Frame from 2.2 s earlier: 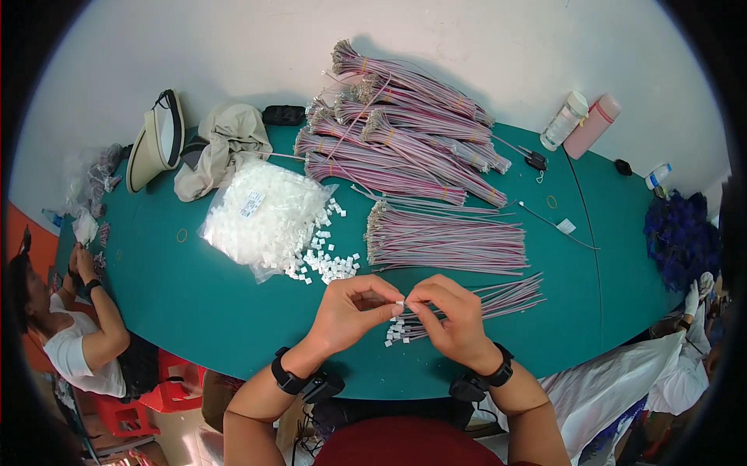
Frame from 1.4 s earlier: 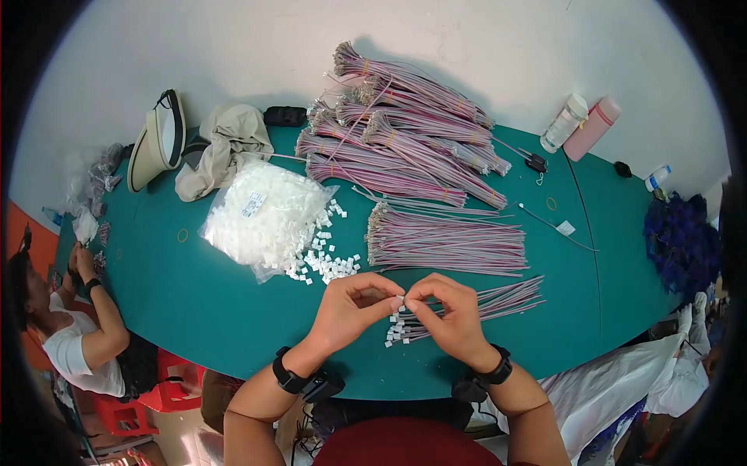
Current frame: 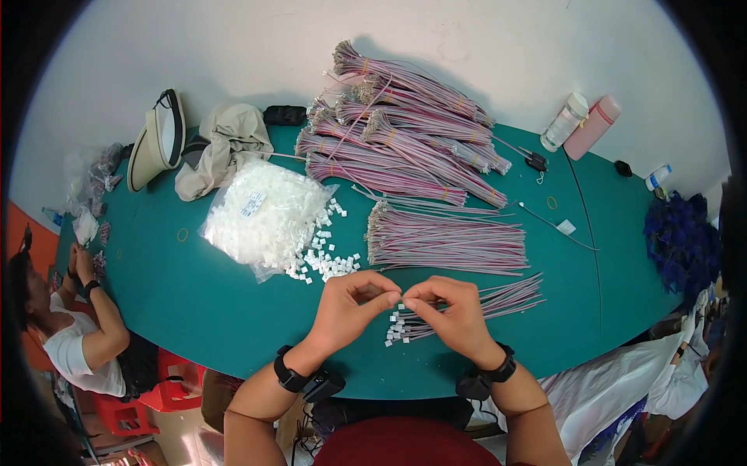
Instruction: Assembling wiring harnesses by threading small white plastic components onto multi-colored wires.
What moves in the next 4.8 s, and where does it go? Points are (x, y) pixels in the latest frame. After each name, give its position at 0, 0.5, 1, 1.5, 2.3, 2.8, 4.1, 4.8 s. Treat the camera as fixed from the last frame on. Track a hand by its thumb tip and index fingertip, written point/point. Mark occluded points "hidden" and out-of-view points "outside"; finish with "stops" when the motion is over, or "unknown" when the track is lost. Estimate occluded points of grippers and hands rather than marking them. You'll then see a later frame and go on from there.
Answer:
pink and grey wire: hidden hidden (449, 270) (453, 270) (459, 280) (454, 272) (462, 289) (466, 288)
left hand: (395, 297)/(396, 291) (401, 308)/(403, 301) (373, 281)/(373, 269) (382, 288)/(384, 263) (389, 284)/(391, 280) (390, 287)/(392, 266) (352, 279)/(355, 272) (389, 286)/(395, 283)
right hand: (412, 300)/(412, 297) (437, 308)/(445, 298) (429, 273)/(431, 266) (439, 273)/(442, 267) (427, 292)/(425, 276) (433, 281)/(433, 272) (417, 294)/(418, 291) (416, 297)/(415, 292)

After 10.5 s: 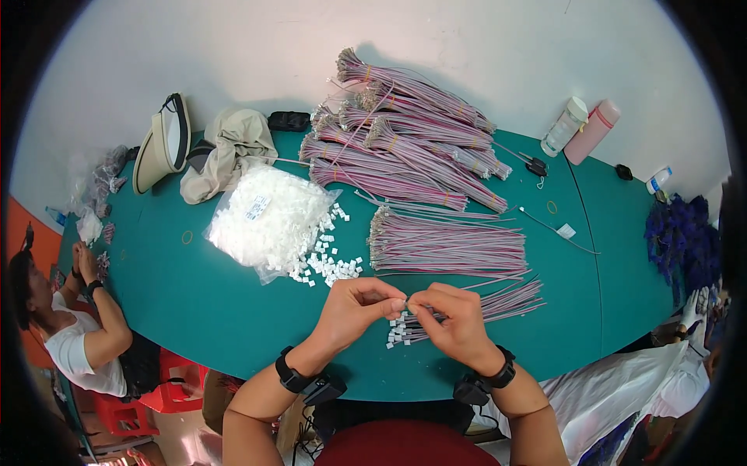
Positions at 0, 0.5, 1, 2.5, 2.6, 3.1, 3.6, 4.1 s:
left hand: (400, 303)/(402, 298) (400, 302)/(401, 295) (400, 301)/(402, 294) (398, 297)/(401, 292) (398, 298)/(401, 292) (369, 281)/(370, 272) (358, 288)/(361, 275) (393, 299)/(395, 294)
right hand: (416, 305)/(413, 302) (413, 303)/(412, 300) (414, 304)/(412, 298) (412, 303)/(413, 298) (414, 302)/(415, 298) (416, 302)/(416, 290) stops

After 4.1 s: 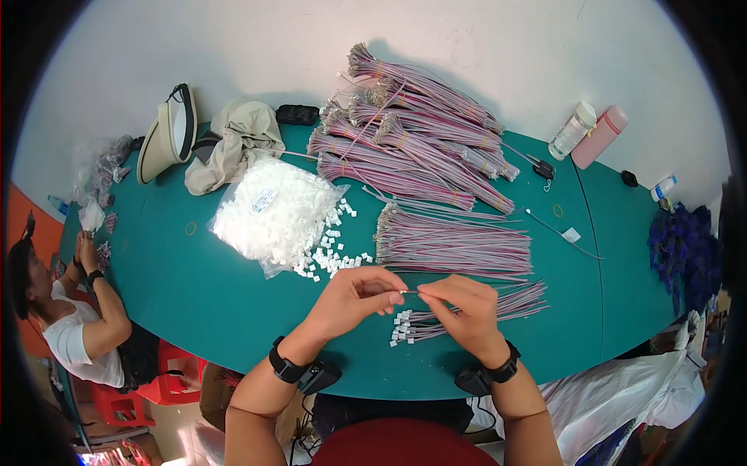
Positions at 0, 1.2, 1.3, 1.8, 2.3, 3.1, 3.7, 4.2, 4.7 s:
pink and grey wire: (465, 291) (478, 303) (478, 305) (471, 310) (472, 310) (469, 314) stops

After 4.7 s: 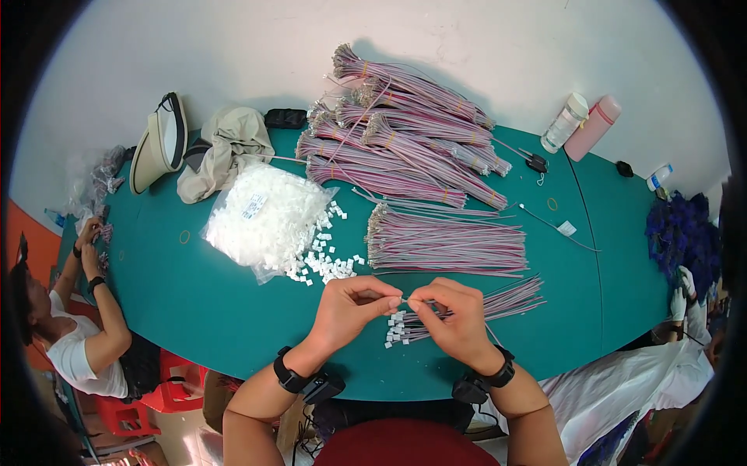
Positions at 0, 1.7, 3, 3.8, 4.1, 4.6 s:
pink and grey wire: (461, 317) (461, 319) (461, 318) (467, 307) (468, 306) (469, 299)
right hand: (416, 300)/(417, 297) (414, 303)/(414, 298) (411, 303)/(412, 299) (416, 298)/(415, 293) (442, 312)/(445, 306) (424, 279)/(424, 271)

